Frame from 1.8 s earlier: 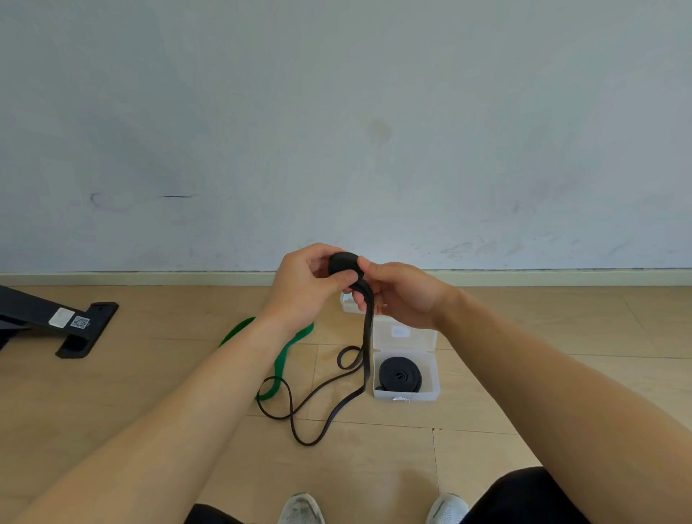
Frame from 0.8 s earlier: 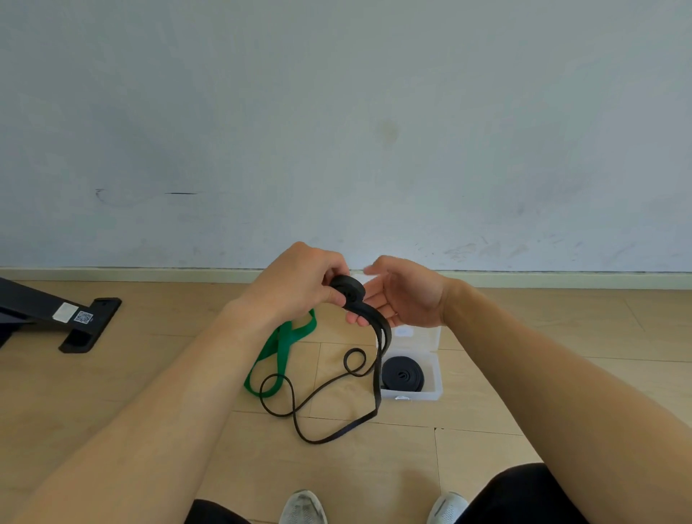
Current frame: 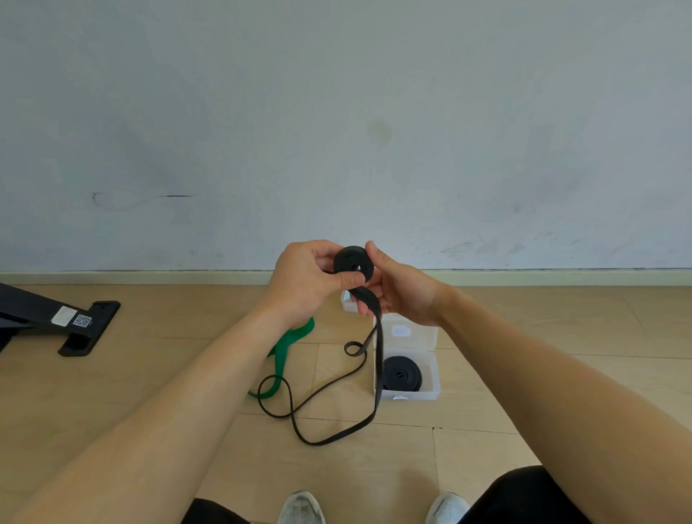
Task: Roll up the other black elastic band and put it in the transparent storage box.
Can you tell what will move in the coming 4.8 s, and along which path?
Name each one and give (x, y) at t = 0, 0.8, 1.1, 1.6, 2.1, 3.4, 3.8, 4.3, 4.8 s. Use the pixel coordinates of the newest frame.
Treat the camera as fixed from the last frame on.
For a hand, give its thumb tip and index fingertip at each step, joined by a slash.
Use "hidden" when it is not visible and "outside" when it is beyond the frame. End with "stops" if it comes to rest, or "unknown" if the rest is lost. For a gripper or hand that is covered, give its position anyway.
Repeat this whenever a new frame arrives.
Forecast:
black elastic band: (354, 264) (354, 256) (352, 258) (344, 266) (346, 270) (333, 271) (327, 277) (339, 254) (347, 276)
left hand: (361, 279)/(357, 260) (361, 271)/(353, 258) (358, 272)/(349, 261) (352, 278)/(348, 267) (353, 284)/(352, 270) (336, 290)/(334, 273) (330, 292)/(328, 279) (337, 258)/(340, 255) (347, 278)/(346, 271)
right hand: (365, 240)/(347, 297) (365, 239)/(343, 287) (368, 239)/(344, 292) (352, 257)/(348, 249) (354, 271)/(350, 257) (339, 292)/(344, 292) (334, 300)/(344, 304) (337, 285)/(342, 285) (346, 299)/(352, 298)

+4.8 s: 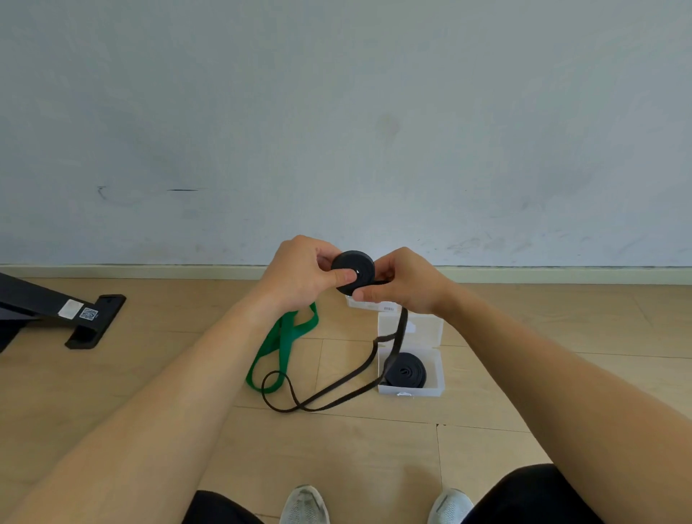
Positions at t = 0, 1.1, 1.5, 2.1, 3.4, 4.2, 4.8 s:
black elastic band: (354, 271) (350, 271) (352, 253) (341, 257) (348, 250) (363, 244) (348, 251)
left hand: (353, 273)/(353, 266) (349, 272)/(353, 258) (349, 260)/(349, 251) (339, 258)/(335, 245) (339, 255)/(336, 238) (353, 250)/(348, 242) (339, 250)/(338, 236)
right hand: (352, 294)/(358, 293) (349, 299)/(356, 297) (346, 279)/(354, 287) (351, 286)/(351, 293) (353, 287)/(353, 285) (347, 270)/(345, 275) (355, 283)/(351, 278)

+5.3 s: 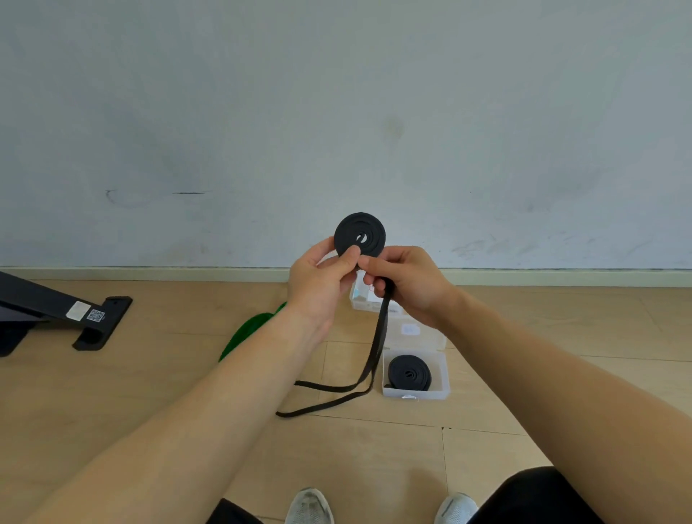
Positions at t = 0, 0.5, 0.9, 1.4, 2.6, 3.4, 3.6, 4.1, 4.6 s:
black elastic band: (360, 238) (356, 256) (354, 243) (356, 245) (352, 248) (356, 231) (362, 246) (363, 234) (360, 241)
right hand: (359, 263)/(369, 276) (362, 287)/(363, 293) (357, 268)/(359, 281) (363, 279)/(364, 285) (363, 283)/(361, 284) (356, 270)/(356, 279) (366, 283)/(368, 284) (361, 265)/(363, 277) (362, 283)/(360, 286)

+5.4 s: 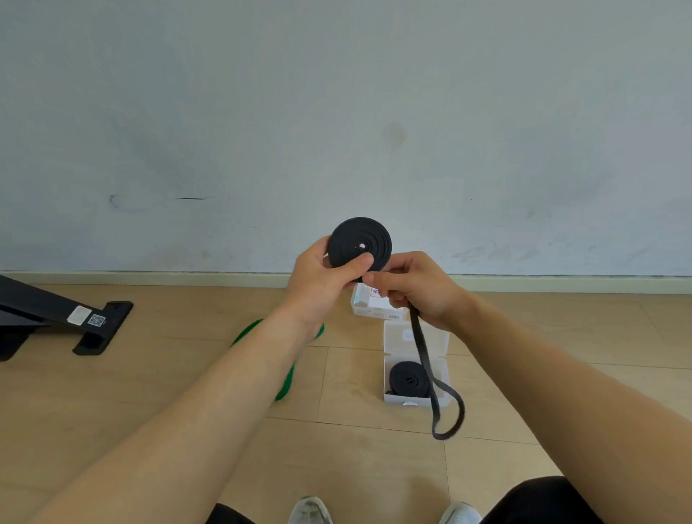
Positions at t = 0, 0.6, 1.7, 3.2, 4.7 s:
black elastic band: (360, 247) (356, 261) (366, 257) (361, 256) (360, 233)
left hand: (368, 257)/(360, 244) (365, 267)/(356, 252) (363, 266)/(360, 260) (360, 270)/(357, 254) (358, 253)/(358, 246)
right hand: (364, 281)/(376, 292) (363, 298)/(362, 296) (366, 301)/(373, 309) (372, 292)/(374, 297) (359, 264)/(363, 279)

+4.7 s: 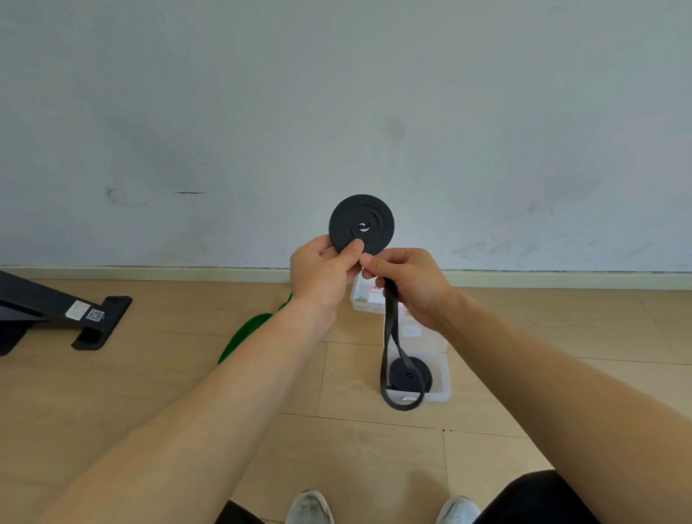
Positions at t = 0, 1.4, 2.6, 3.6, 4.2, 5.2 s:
black elastic band: (361, 227) (368, 251) (368, 244) (365, 240) (370, 223) (366, 209)
left hand: (358, 247)/(359, 241) (359, 266)/(357, 249) (356, 252)/(355, 239) (352, 247)/(354, 234) (363, 241)/(362, 230) (351, 226)/(348, 207)
right hand: (360, 258)/(363, 273) (375, 278)/(391, 294) (381, 282)/(386, 293) (372, 276)/(388, 286) (367, 261)/(376, 277) (372, 274)/(343, 254)

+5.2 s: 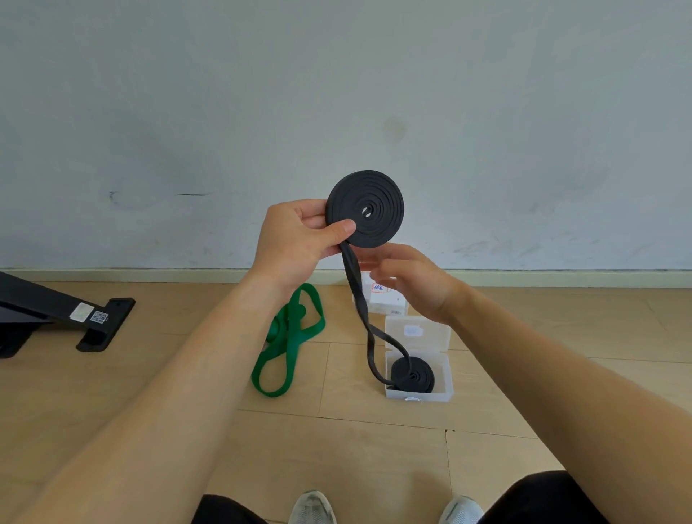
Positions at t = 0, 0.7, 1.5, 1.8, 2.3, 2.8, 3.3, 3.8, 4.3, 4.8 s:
black elastic band: (365, 210) (376, 215) (371, 225) (369, 229) (354, 220) (349, 224) (355, 234) (353, 212) (352, 209) (326, 190)
left hand: (350, 226)/(348, 208) (360, 230)/(359, 213) (355, 240)/(355, 226) (351, 246)/(353, 229) (339, 236)/(339, 222) (336, 242)/(335, 228) (343, 247)/(341, 235) (352, 231)/(354, 235) (349, 230)/(350, 224) (322, 211)/(321, 202)
right hand: (372, 274)/(343, 254) (363, 265)/(351, 284) (361, 274)/(357, 285) (362, 277)/(359, 288) (364, 257)/(344, 267) (378, 255)/(355, 257) (364, 264)/(368, 272) (355, 247)/(346, 264) (367, 260)/(357, 267) (399, 297)/(394, 298)

